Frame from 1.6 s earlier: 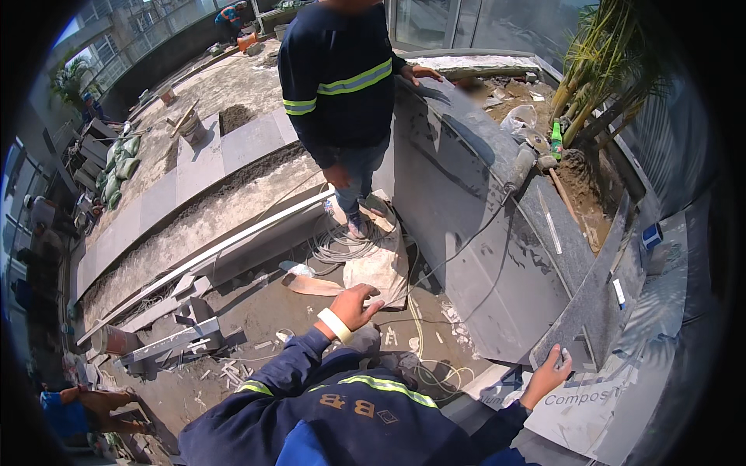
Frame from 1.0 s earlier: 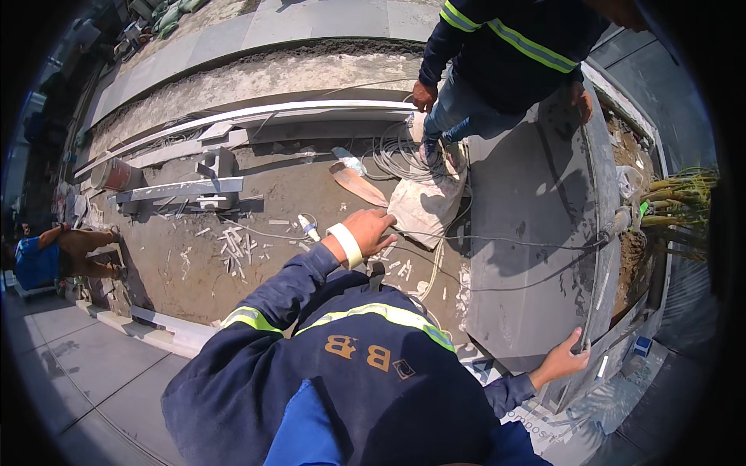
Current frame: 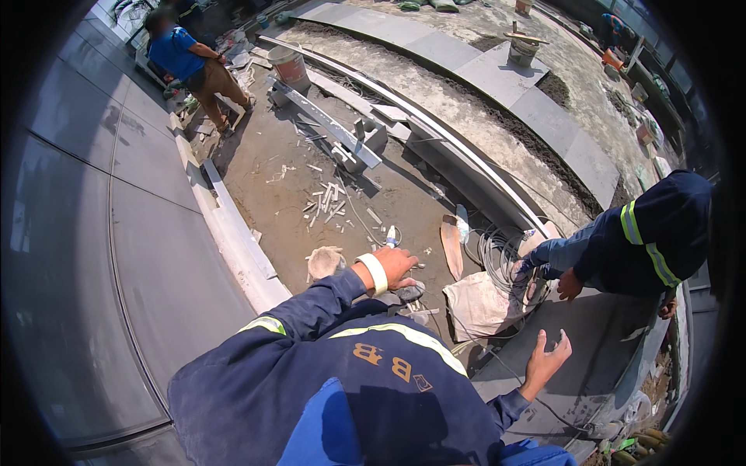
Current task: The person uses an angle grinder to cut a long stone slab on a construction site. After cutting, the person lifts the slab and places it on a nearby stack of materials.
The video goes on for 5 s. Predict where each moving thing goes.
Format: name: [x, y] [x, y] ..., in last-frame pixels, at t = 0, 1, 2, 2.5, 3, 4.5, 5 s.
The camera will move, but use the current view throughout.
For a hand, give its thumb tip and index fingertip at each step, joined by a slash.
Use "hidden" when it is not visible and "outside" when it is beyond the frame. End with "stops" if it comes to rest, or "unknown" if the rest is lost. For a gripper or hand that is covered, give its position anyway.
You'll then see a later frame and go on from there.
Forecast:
left hand: [413, 286]/[412, 265] [359, 252]/[356, 235] [259, 238]/[250, 230] [300, 128]/[296, 120] [281, 119]/[277, 114] [228, 67]/[230, 62] outside
right hand: [545, 334]/[564, 331] [504, 260]/[526, 247] [341, 129]/[352, 108] [421, 112]/[437, 102] [394, 96]/[409, 87] [269, 64]/[281, 59] [270, 55]/[282, 49]

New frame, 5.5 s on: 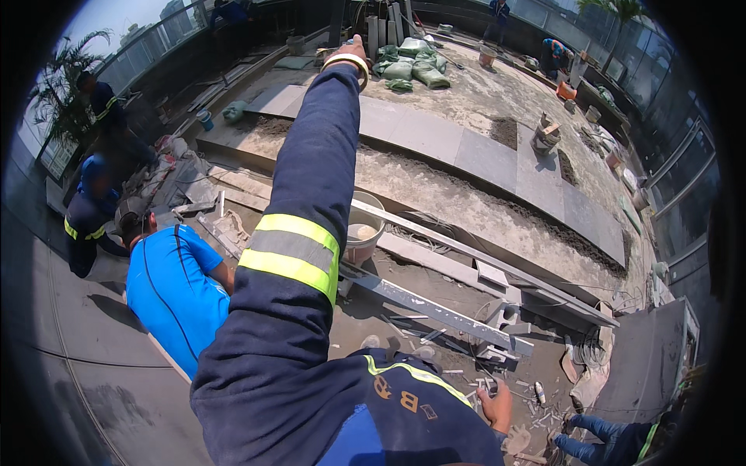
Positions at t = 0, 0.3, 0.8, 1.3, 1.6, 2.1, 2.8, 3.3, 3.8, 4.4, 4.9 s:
long grey stone slab with white patches: [425, 308] [425, 308] [425, 308] [425, 308] [425, 308] [425, 308] [425, 308] [425, 308] [425, 308] [435, 294] [453, 307]
left hand: [357, 37]/[347, 53] [347, 38]/[337, 54] [351, 148]/[345, 124] [352, 351]/[341, 340] [402, 302]/[396, 285] [559, 212]/[558, 202] [437, 273]/[438, 266] [307, 362]/[299, 362] [366, 312]/[358, 308] [388, 301]/[376, 292] [381, 309]/[369, 299]
right hand: [479, 390]/[497, 378] [488, 375]/[508, 360] [479, 372]/[497, 356] [481, 381]/[498, 369] [473, 340]/[489, 326] [510, 261]/[469, 245] [467, 309]/[458, 312] [480, 365]/[479, 372] [466, 338]/[460, 346] [464, 336]/[454, 335] [465, 348]/[459, 346]

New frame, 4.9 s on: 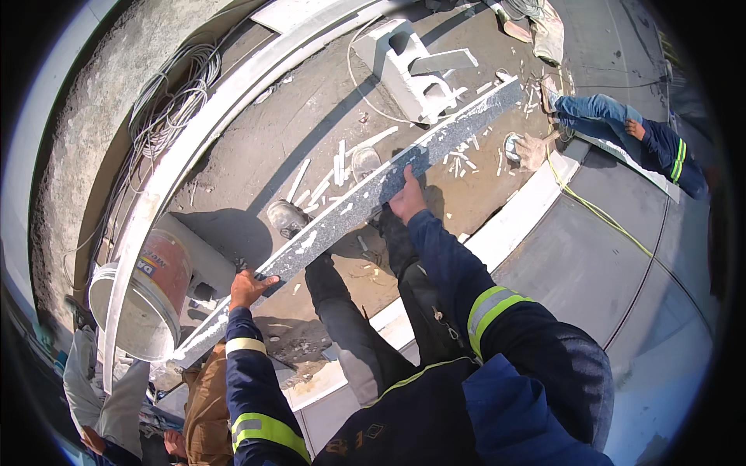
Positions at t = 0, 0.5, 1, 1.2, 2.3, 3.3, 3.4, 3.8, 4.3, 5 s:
long grey stone slab with white patches: [350, 211] [453, 216] [553, 172] [577, 167] [671, 126] [671, 114] [671, 115] [674, 115] stops
left hand: [280, 280]/[255, 279] [323, 349]/[285, 325] [454, 332]/[418, 334] [529, 297]/[496, 297] [663, 131]/[655, 123] [680, 137]/[679, 133] [679, 134]/[679, 129] [684, 130]/[681, 121] [688, 125]/[688, 122] [688, 127]/[682, 113]
right hand: [409, 164]/[395, 164] [502, 193]/[474, 192] [584, 186]/[559, 181] [598, 183]/[578, 173] [681, 137]/[678, 133] [674, 118]/[672, 116] [674, 118]/[673, 116] [674, 117]/[673, 115] [675, 121]/[674, 113] [679, 125]/[679, 115]

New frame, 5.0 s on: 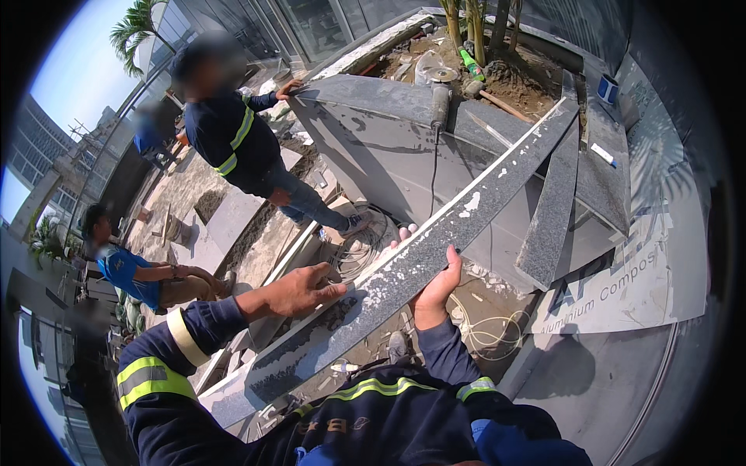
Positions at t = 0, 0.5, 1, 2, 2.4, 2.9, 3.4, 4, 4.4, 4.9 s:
long grey stone slab with white patches: [425, 250] [426, 251] [433, 236] [534, 228] [561, 221] [570, 209] [566, 171] [564, 162] stops
left hand: [345, 290]/[328, 284] [190, 377]/[189, 376] [213, 364]/[234, 337] [447, 322]/[482, 297] [502, 327]/[532, 319] [541, 318]/[551, 273] [550, 279]/[546, 239] [301, 357]/[297, 362] [309, 395]/[318, 401] [315, 303]/[335, 299]
right hand: [452, 246]/[423, 226] [495, 199]/[468, 184] [500, 185]/[474, 172] [518, 323]/[493, 296] [528, 338]/[544, 328] [574, 292]/[573, 287] [569, 242]/[577, 240] [584, 259]/[597, 254] [485, 274]/[509, 213] [369, 294]/[379, 281]

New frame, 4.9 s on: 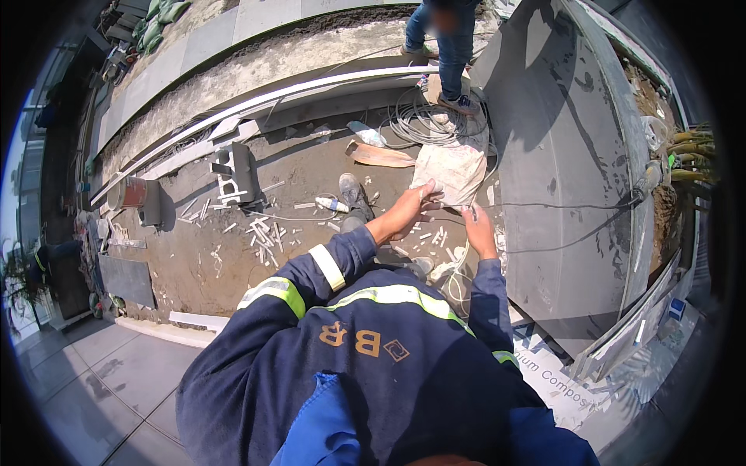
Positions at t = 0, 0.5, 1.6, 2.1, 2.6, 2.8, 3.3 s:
left hand: [431, 183]/[439, 188] [300, 119]/[297, 115] [264, 96]/[263, 104] outside outside outside outside
right hand: [463, 208]/[474, 202] [442, 234]/[449, 248] [378, 51]/[391, 54] outside outside outside outside/[565, 9]

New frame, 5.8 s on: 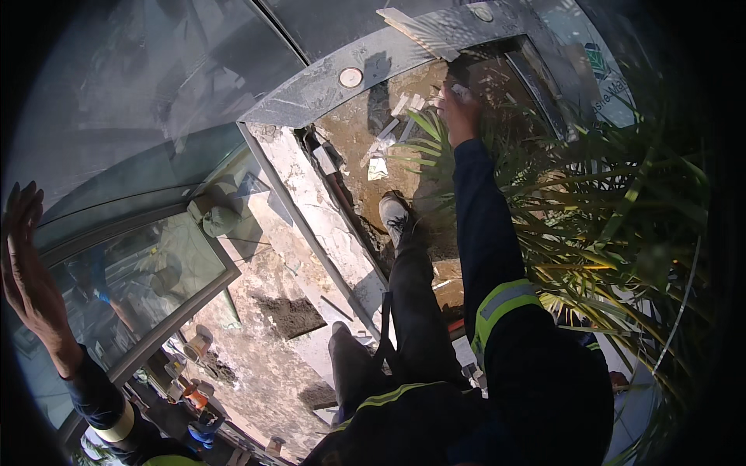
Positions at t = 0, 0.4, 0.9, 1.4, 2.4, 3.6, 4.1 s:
left hand: [50, 257]/[53, 215] [316, 384]/[312, 375] [231, 146]/[236, 155] [307, 73]/[303, 79] outside outside outside
right hand: [439, 89]/[446, 88] [439, 156]/[457, 148] [573, 90]/[581, 90] [592, 194]/[596, 195] [583, 163]/[581, 174] [649, 89]/[643, 92] [652, 93]/[645, 97]

